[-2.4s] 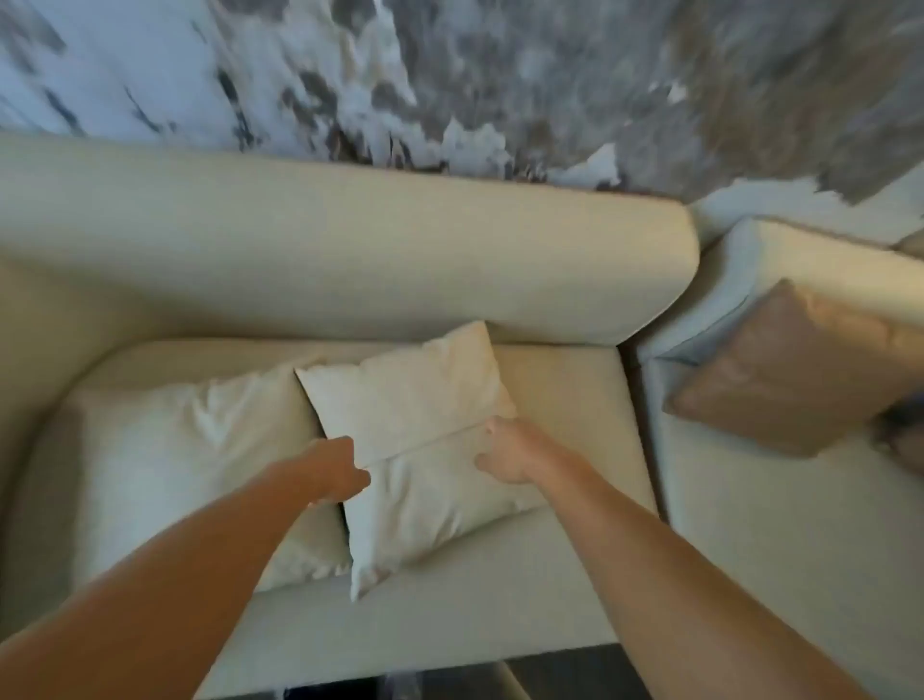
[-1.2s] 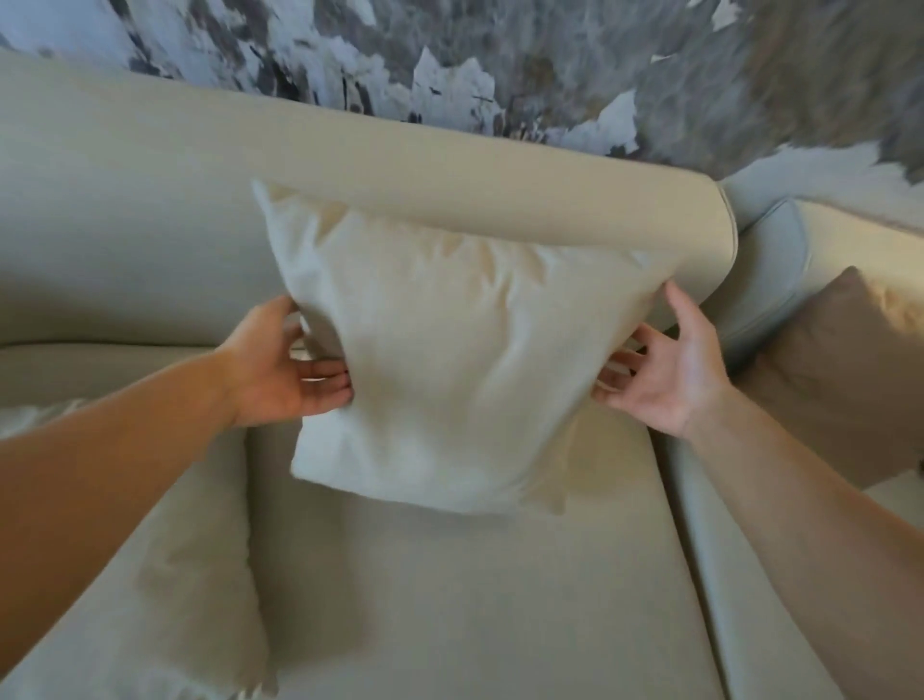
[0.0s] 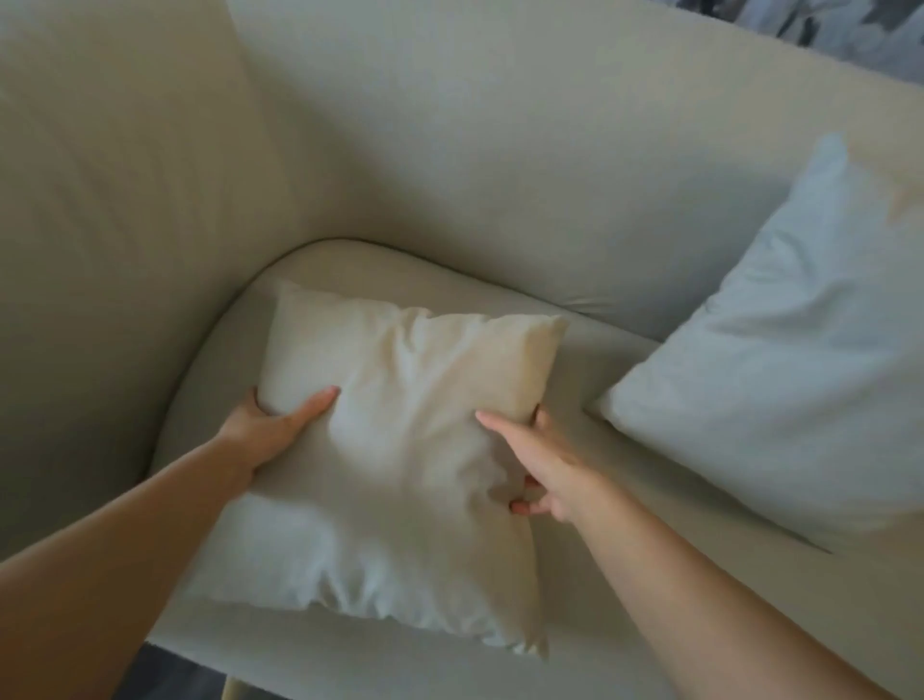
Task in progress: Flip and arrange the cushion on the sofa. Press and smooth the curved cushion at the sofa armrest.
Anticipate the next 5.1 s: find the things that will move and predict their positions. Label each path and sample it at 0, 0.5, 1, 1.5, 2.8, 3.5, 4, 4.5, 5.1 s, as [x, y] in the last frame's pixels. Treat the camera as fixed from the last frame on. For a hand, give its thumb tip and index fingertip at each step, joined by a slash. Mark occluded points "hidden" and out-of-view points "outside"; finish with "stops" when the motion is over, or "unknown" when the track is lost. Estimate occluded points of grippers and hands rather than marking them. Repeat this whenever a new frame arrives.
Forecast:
cream square cushion: [397, 455] [450, 208] [490, 181] stops
curved cream sofa section: [592, 390] [592, 390] [592, 390] [592, 390] [417, 460] [446, 405] [449, 380] [454, 360] [428, 303]
left hand: [337, 391]/[289, 396] [330, 194]/[288, 147] [387, 356]/[413, 361] unknown
right hand: [474, 408]/[514, 404] [536, 255]/[563, 231] [516, 379]/[491, 375] unknown

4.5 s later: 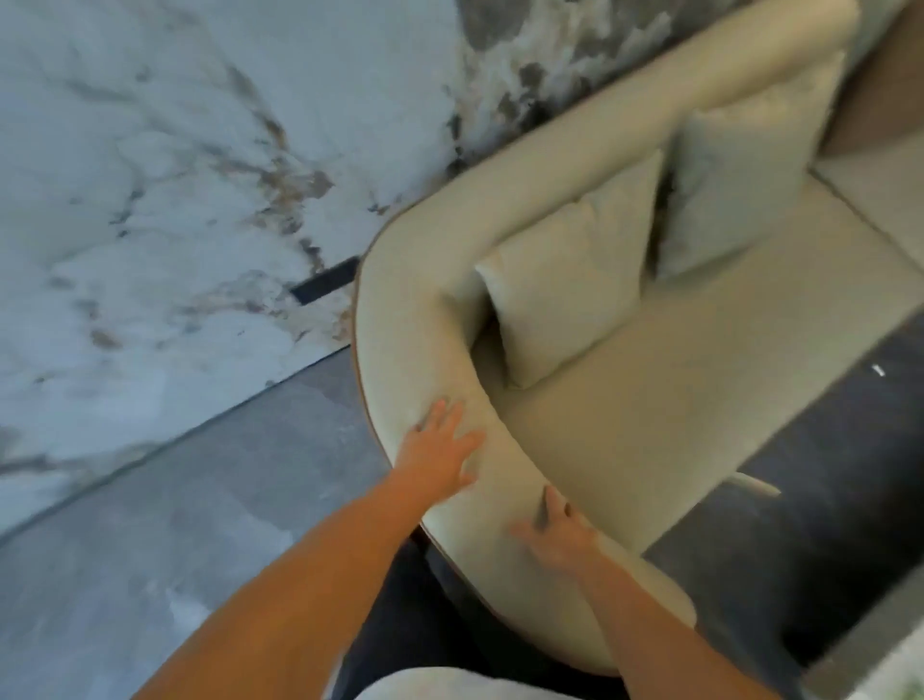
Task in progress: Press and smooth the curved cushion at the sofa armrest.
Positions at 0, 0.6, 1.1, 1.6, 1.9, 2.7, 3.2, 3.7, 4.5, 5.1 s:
curved cream sofa section: [650, 346] [606, 343] [577, 359] [564, 377] [568, 345] [579, 328] [591, 329] hidden hidden [565, 323]
left hand: [470, 474]/[480, 429] [451, 446]/[474, 404] [431, 418]/[455, 389] [419, 374]/[427, 346] [416, 321]/[423, 300] [462, 377]/[465, 357] [499, 420]/[490, 403] unknown
right hand: [509, 517]/[555, 487] [463, 500]/[516, 488] [464, 491]/[520, 486] [457, 487]/[509, 467] [444, 435]/[480, 430] [468, 424]/[500, 418] [517, 446]/[548, 451] unknown

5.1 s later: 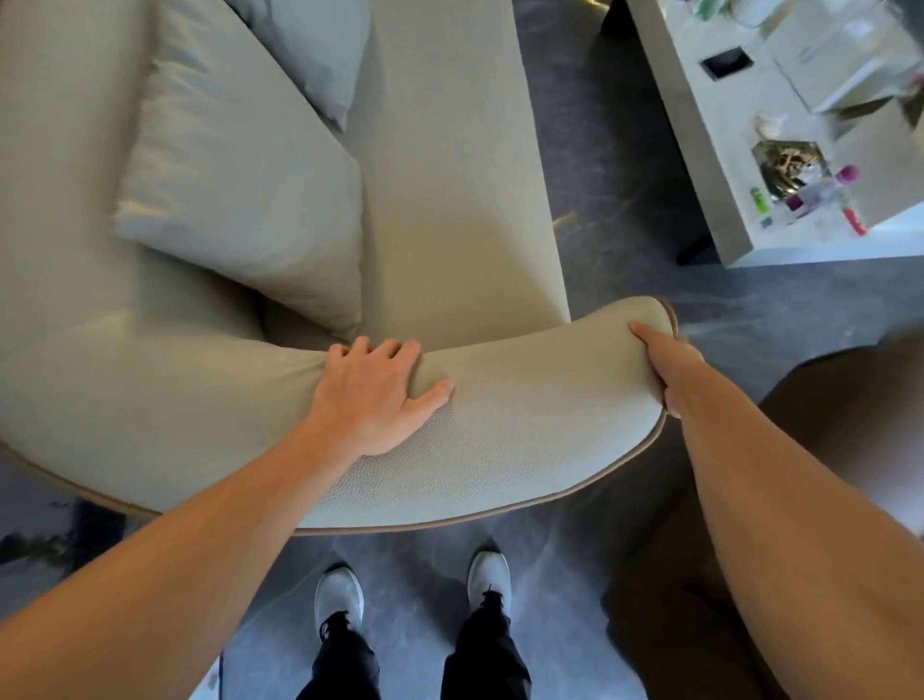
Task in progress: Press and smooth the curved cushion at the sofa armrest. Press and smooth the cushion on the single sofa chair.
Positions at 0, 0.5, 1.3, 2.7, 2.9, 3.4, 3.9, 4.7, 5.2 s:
curved cream sofa section: [375, 231] [399, 222] outside stops
brown tufted armchair: [823, 476] [823, 476] [823, 476] outside outside outside outside outside outside
left hand: [448, 383]/[409, 374] [443, 382]/[406, 371] outside/[593, 697] unknown
right hand: [630, 320]/[660, 341] [635, 320]/[659, 341] outside unknown

